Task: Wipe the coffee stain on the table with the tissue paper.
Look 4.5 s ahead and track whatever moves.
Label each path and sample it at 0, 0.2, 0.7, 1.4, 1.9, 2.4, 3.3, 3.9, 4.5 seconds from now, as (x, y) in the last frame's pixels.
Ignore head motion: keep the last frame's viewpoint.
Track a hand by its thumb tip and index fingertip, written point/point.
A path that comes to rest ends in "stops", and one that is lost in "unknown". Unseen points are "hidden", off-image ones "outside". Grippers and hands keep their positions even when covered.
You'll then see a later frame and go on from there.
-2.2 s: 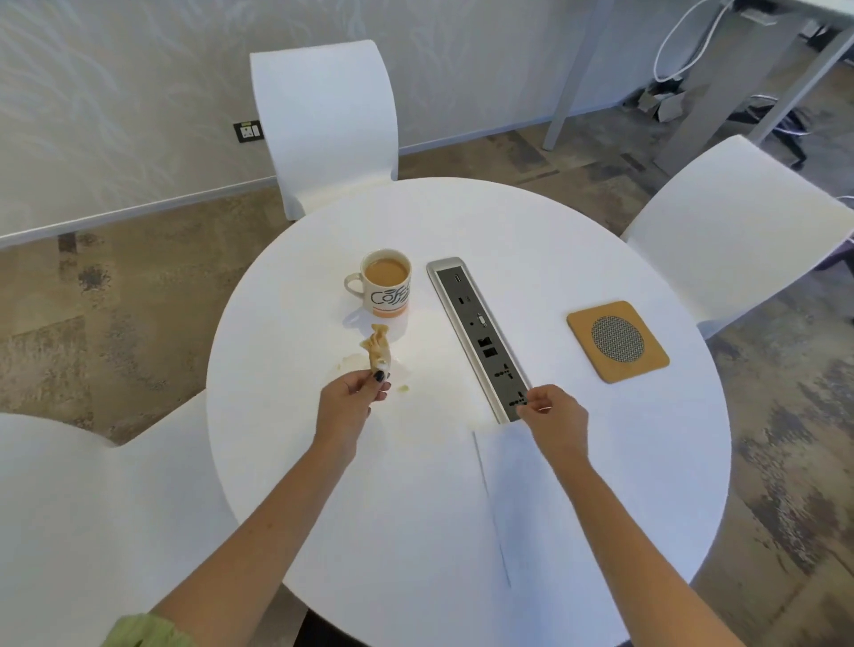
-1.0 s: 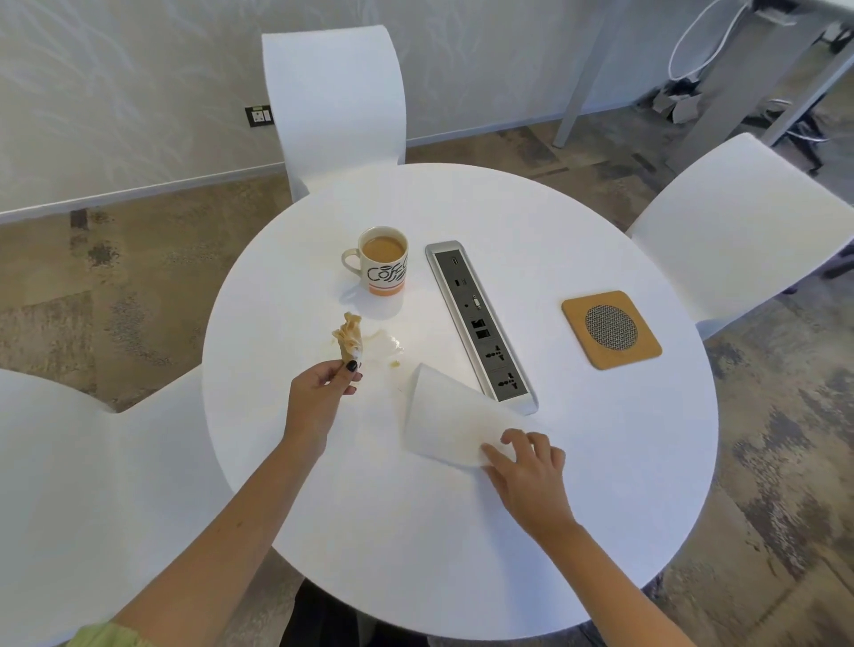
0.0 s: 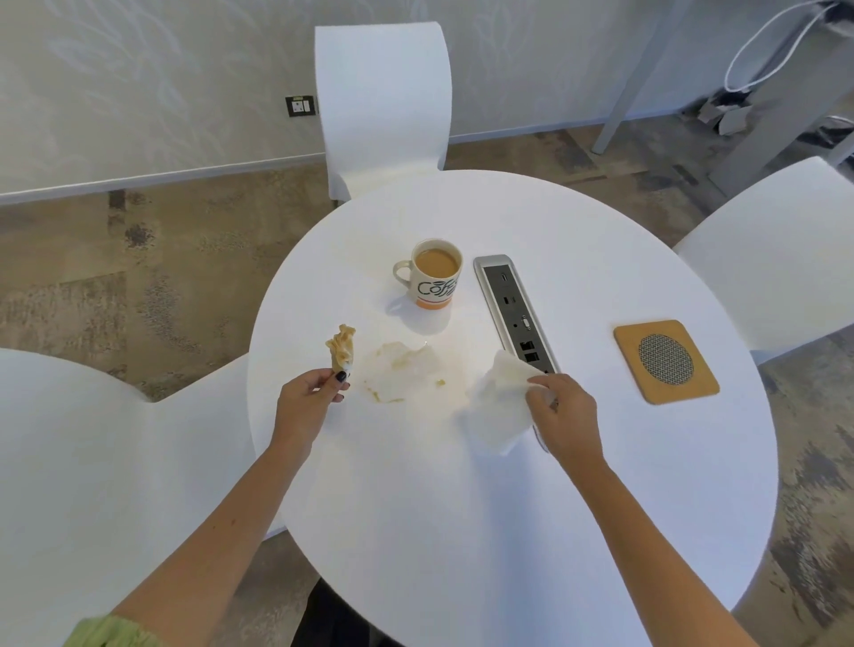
crumpled coffee-soaked tissue: (342, 348) (329, 344) (316, 339) stops
white tissue sheet: (506, 400) (510, 388) (477, 369) (388, 375) (436, 388) (455, 360) (452, 399) (389, 462) (419, 406)
left hand: (339, 373)/(343, 375) (325, 368)/(329, 366) (309, 364)/(316, 362) stops
right hand: (533, 391)/(526, 387) (521, 380)/(522, 358) (454, 380)/(454, 353) (369, 412)/(351, 393) (442, 359)/(421, 367) (472, 376)/(457, 349) (474, 441)/(460, 400) (400, 456)/(395, 426) (449, 416)/(427, 404)

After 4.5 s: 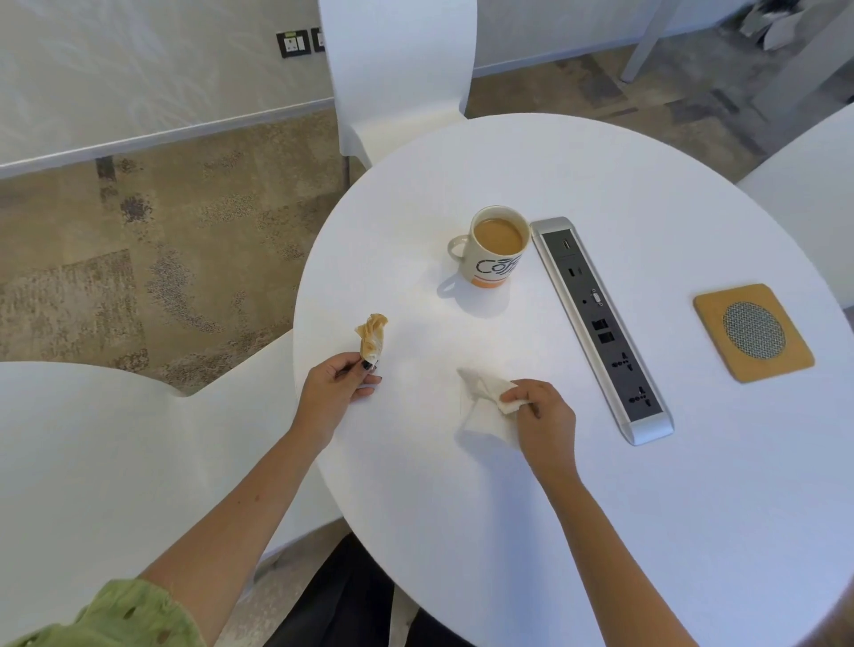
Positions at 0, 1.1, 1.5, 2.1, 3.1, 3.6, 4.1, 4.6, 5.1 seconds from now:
crumpled coffee-soaked tissue: (371, 337) (372, 338) (363, 337) (363, 338) (378, 377) (378, 377) (378, 375) (366, 366) (338, 321)
white tissue sheet: (492, 404) (533, 331) (389, 341) (424, 349) (406, 430) (541, 394) (490, 413) (453, 393) (487, 348)
left hand: (366, 364)/(373, 359) (365, 364)/(373, 360) (355, 366)/(367, 361) (356, 366)/(368, 360) (371, 403)/(382, 400) (369, 403)/(381, 399) (370, 401)/(381, 398) (367, 391)/(377, 389) (340, 346)/(347, 346)
right hand: (527, 414)/(503, 403) (534, 361)/(538, 326) (411, 389)/(386, 357) (449, 402)/(429, 363) (448, 487)/(413, 448) (556, 450)/(541, 399) (515, 467)/(486, 425) (470, 455)/(444, 425) (510, 397)/(485, 358)

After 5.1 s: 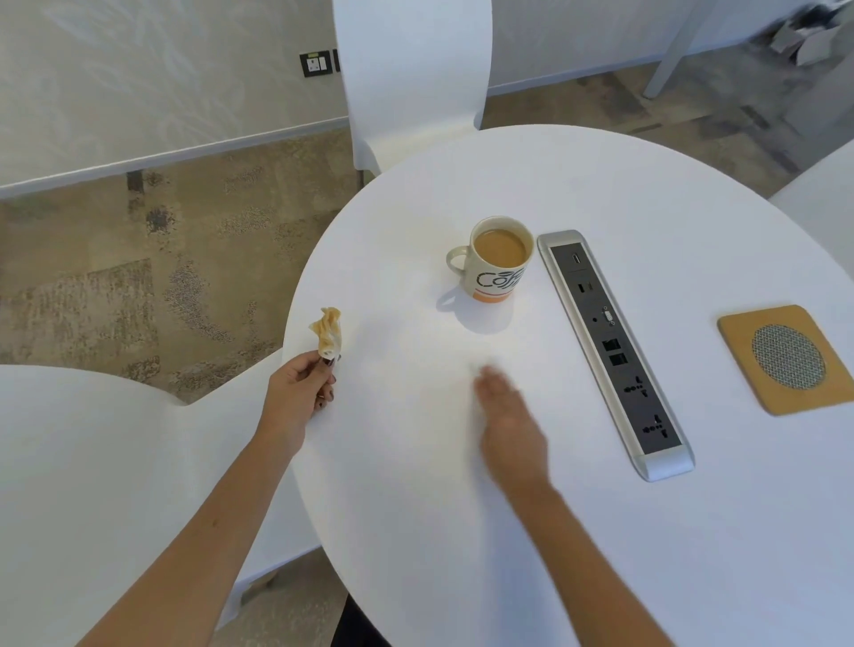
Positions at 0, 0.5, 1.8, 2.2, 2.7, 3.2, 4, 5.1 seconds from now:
crumpled coffee-soaked tissue: (328, 334) (334, 344) (351, 379) (358, 400) (361, 403) (379, 418) (531, 433) (661, 484)
white tissue sheet: (486, 367) (420, 342) (496, 403) (482, 449) (504, 473) (512, 501) (618, 499) (684, 514)
left hand: (329, 360)/(336, 360) (331, 367)/(340, 363) (344, 404)/(353, 398) (350, 426)/(361, 421) (351, 430)/(362, 425) (362, 448)/(375, 442) (533, 485)/(542, 484) (616, 507)/(595, 520)
right hand: (509, 421)/(484, 377) (435, 402)/(418, 360) (514, 457)/(489, 414) (498, 526)/(473, 469) (527, 549)/(494, 492) (525, 566)/(498, 503) (666, 486)/(629, 478) (753, 484)/(724, 469)

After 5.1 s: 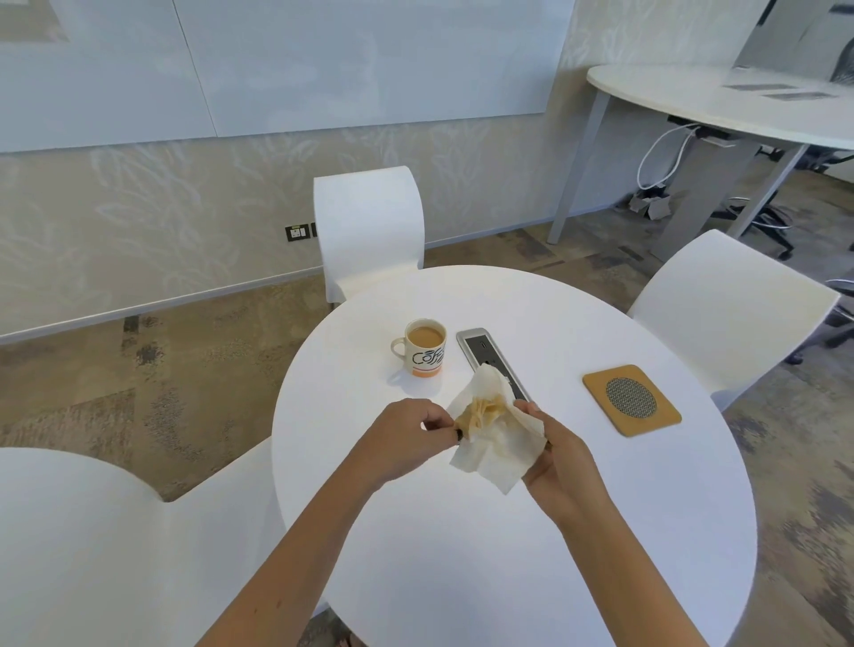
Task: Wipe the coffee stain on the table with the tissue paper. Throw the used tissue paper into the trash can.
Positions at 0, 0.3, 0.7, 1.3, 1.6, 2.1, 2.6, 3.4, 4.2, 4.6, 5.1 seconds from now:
white tissue sheet: (498, 434) (489, 428) (484, 400) (481, 427) (494, 459) (499, 430) (485, 421) (556, 458) (812, 584) outside outside
left hand: (461, 430)/(454, 441) (465, 419)/(452, 430) (484, 407)/(485, 414) (443, 428)/(471, 400) (475, 437)/(489, 429) (487, 453)/(495, 404) (469, 413)/(490, 410) (544, 442)/(568, 457) (800, 570)/(785, 555) (744, 554)/(739, 559) (719, 557)/(702, 524)
right hand: (522, 410)/(510, 406) (493, 412)/(479, 400) (490, 398)/(487, 399) (501, 425)/(485, 425) (485, 449)/(498, 449) (517, 422)/(495, 413) (499, 412)/(497, 406) (540, 477)/(545, 443) (818, 601)/(843, 590) outside outside

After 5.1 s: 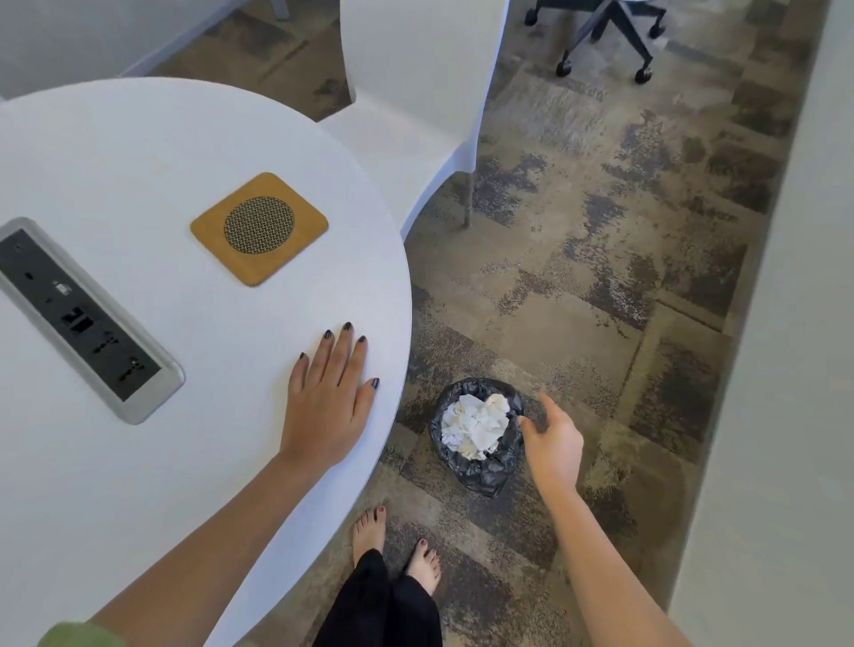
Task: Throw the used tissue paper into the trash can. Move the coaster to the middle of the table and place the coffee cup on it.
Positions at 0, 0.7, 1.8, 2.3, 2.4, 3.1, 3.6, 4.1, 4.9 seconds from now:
square wooden coaster with mesh center: (259, 225) (259, 225) (265, 227) (287, 238) (285, 248) (90, 374) outside outside outside
left hand: (366, 381)/(357, 348) (368, 384)/(358, 351) (266, 332)/(259, 309) (244, 324)/(217, 278) (223, 316)/(197, 277) (13, 499)/outside outside outside outside
right hand: (523, 417)/(545, 393) (513, 401)/(524, 386) (300, 226)/(318, 200) (331, 248)/(322, 240) (332, 261)/(322, 252) (170, 393)/(161, 362) outside outside outside

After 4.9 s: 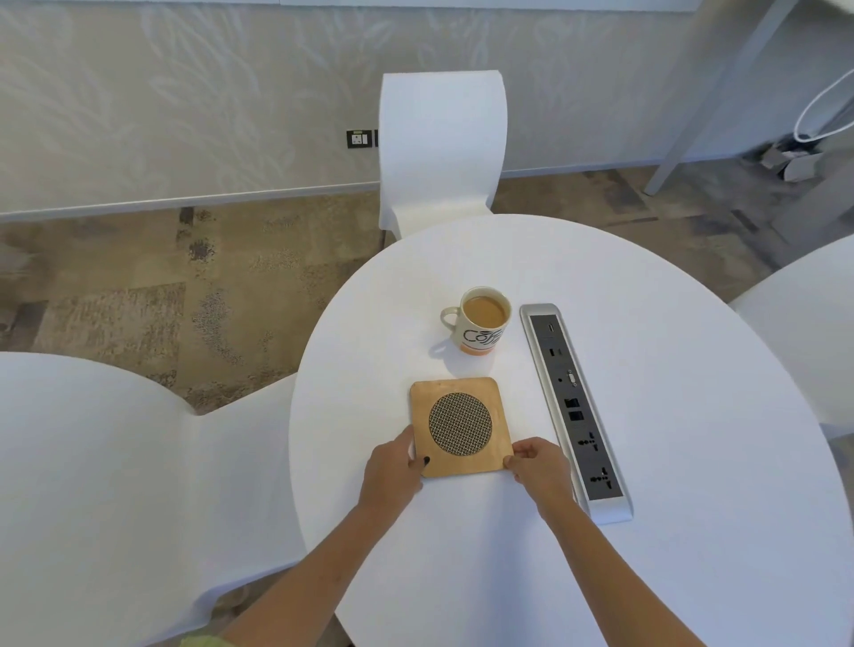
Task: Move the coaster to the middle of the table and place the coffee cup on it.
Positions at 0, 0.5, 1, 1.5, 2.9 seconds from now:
white and orange coffee mug: (482, 320) (482, 320) (480, 318) (481, 326) (466, 411)
left hand: (416, 458)/(422, 435) (417, 431)/(416, 396) (424, 427)/(419, 398) (424, 426)/(418, 398) (416, 418)/(411, 406)
right hand: (505, 464)/(511, 453) (482, 366)/(525, 332) (459, 332)/(489, 289) (463, 338)/(487, 302) (441, 427)/(472, 381)

